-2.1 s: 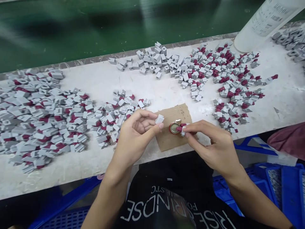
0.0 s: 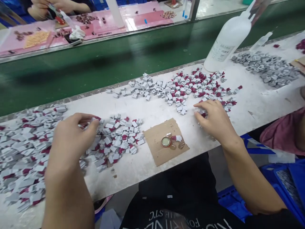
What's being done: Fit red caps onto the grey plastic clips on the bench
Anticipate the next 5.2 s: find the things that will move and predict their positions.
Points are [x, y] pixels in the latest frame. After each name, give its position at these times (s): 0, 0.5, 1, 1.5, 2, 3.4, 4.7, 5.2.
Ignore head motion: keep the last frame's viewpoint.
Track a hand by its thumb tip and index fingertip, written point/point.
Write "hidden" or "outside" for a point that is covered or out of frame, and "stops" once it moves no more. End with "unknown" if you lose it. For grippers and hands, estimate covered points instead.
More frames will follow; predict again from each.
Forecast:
grey plastic clip: hidden hidden hidden [171, 125] [153, 125] [154, 134] [171, 132] [161, 133]
red cap with grey base: hidden hidden [194, 120] [185, 128] [176, 135] [172, 142] [178, 133] [168, 134]
left hand: [102, 118]/[98, 121] [139, 108]/[136, 100] [147, 103]/[152, 100] [185, 125]/[180, 125] [160, 126]/[160, 121] [152, 136]/[156, 134] [181, 136]/[174, 131] [166, 136]/[164, 132]
right hand: [198, 111]/[194, 108] [199, 113]/[198, 111] [194, 121]/[197, 119] [185, 129]/[187, 125] [181, 135]/[178, 134] [178, 143]/[174, 145] [180, 132]/[179, 132] [186, 133]/[183, 129]

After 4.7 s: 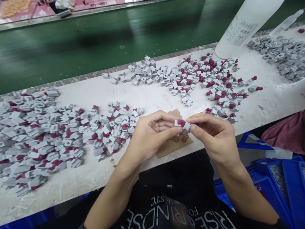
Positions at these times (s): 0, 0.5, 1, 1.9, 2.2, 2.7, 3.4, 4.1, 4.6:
grey plastic clip: [177, 123] [166, 124] [95, 101] hidden hidden hidden hidden hidden hidden
red cap with grey base: [184, 125] [174, 126] [100, 101] hidden hidden hidden hidden hidden hidden
grey plastic clip: hidden hidden hidden hidden [156, 89] [161, 109] [171, 117] [185, 122] [178, 133]
red cap with grey base: hidden hidden [209, 113] [192, 122] [192, 124] [175, 135] [197, 118] [195, 123] [185, 135]
left hand: [189, 129]/[180, 123] [171, 128]/[169, 124] [105, 100]/[100, 104] [147, 86]/[151, 80] [153, 94]/[157, 88] [167, 112]/[164, 108] [177, 122]/[174, 115] [195, 126]/[192, 121] [186, 136]/[188, 133]
right hand: [188, 124]/[186, 124] [193, 125]/[191, 121] [208, 117]/[209, 115] [196, 124]/[194, 123] [193, 127]/[194, 124] [180, 136]/[174, 135] [197, 119]/[198, 117] [198, 124]/[197, 122] [186, 136]/[185, 134]

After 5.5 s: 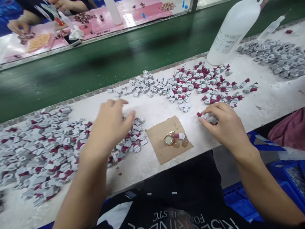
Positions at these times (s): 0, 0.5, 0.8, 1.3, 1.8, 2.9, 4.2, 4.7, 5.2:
grey plastic clip: hidden hidden [170, 95] [151, 117] [153, 130] [169, 126] [183, 131] hidden hidden
red cap with grey base: [202, 116] [192, 124] [191, 128] [192, 130] [176, 140] [193, 125] [190, 132] hidden hidden
left hand: [133, 110]/[129, 104] [168, 98]/[170, 92] [169, 98]/[172, 95] [156, 119]/[154, 114] [158, 132]/[156, 129] [173, 130]/[173, 124] [192, 136]/[189, 131] unknown
right hand: [202, 117]/[201, 116] [195, 126]/[191, 126] [192, 130]/[189, 129] [196, 133]/[190, 131] [179, 143]/[174, 139] [192, 127]/[195, 126] [191, 133]/[193, 130] [220, 117]/[217, 114] [206, 120]/[205, 119]

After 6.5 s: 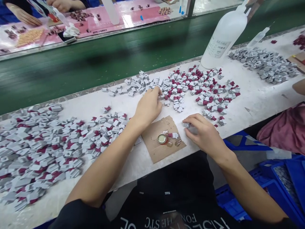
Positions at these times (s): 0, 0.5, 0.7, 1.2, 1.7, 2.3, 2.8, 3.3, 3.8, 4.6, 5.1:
grey plastic clip: hidden [161, 99] [154, 105] [145, 116] [155, 119] [148, 121] [149, 122] [167, 121] [170, 125] hidden hidden
red cap with grey base: [186, 125] [189, 120] [189, 122] [186, 122] [179, 121] [168, 138] [166, 138] [179, 122] [176, 126] hidden hidden
red cap with grey base: hidden hidden hidden hidden hidden hidden hidden hidden hidden [205, 128] [198, 124]
left hand: [157, 103]/[164, 97] [163, 105]/[162, 100] [158, 108]/[156, 106] [149, 116]/[148, 116] [161, 120]/[159, 120] [153, 123]/[147, 121] [154, 125]/[148, 122] [172, 125]/[169, 121] [176, 128]/[175, 124] unknown
right hand: [188, 127]/[181, 125] [190, 123]/[186, 118] [190, 125]/[185, 123] [190, 125]/[182, 123] [181, 123]/[179, 120] [173, 140]/[167, 141] [172, 140]/[166, 142] [181, 123]/[181, 121] [177, 129]/[177, 124] [208, 115]/[205, 115] [197, 125]/[194, 124]

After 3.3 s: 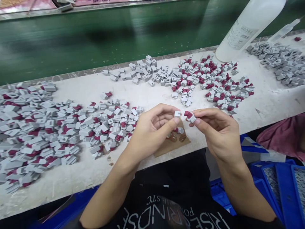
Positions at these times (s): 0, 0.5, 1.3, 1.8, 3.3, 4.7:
grey plastic clip: hidden hidden hidden hidden [156, 105] [174, 114]
red cap with grey base: hidden hidden [215, 126] [207, 120] [192, 130] [197, 117]
left hand: [183, 119]/[180, 114] [187, 123]/[186, 118] unknown
right hand: [192, 118]/[193, 116] [188, 123]/[189, 118] [222, 112]/[218, 111] [205, 122]/[202, 120] [197, 134]/[193, 134] [198, 116]/[198, 116]

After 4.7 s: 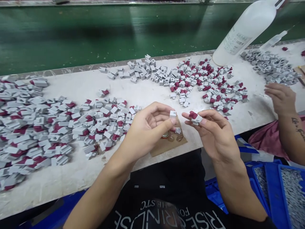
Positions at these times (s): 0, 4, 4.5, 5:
red cap with grey base: hidden [209, 122] [216, 123] [227, 126]
right hand: [197, 117]/[196, 116] [209, 122]/[207, 120] [214, 121]/[211, 120] [233, 133]/[235, 134]

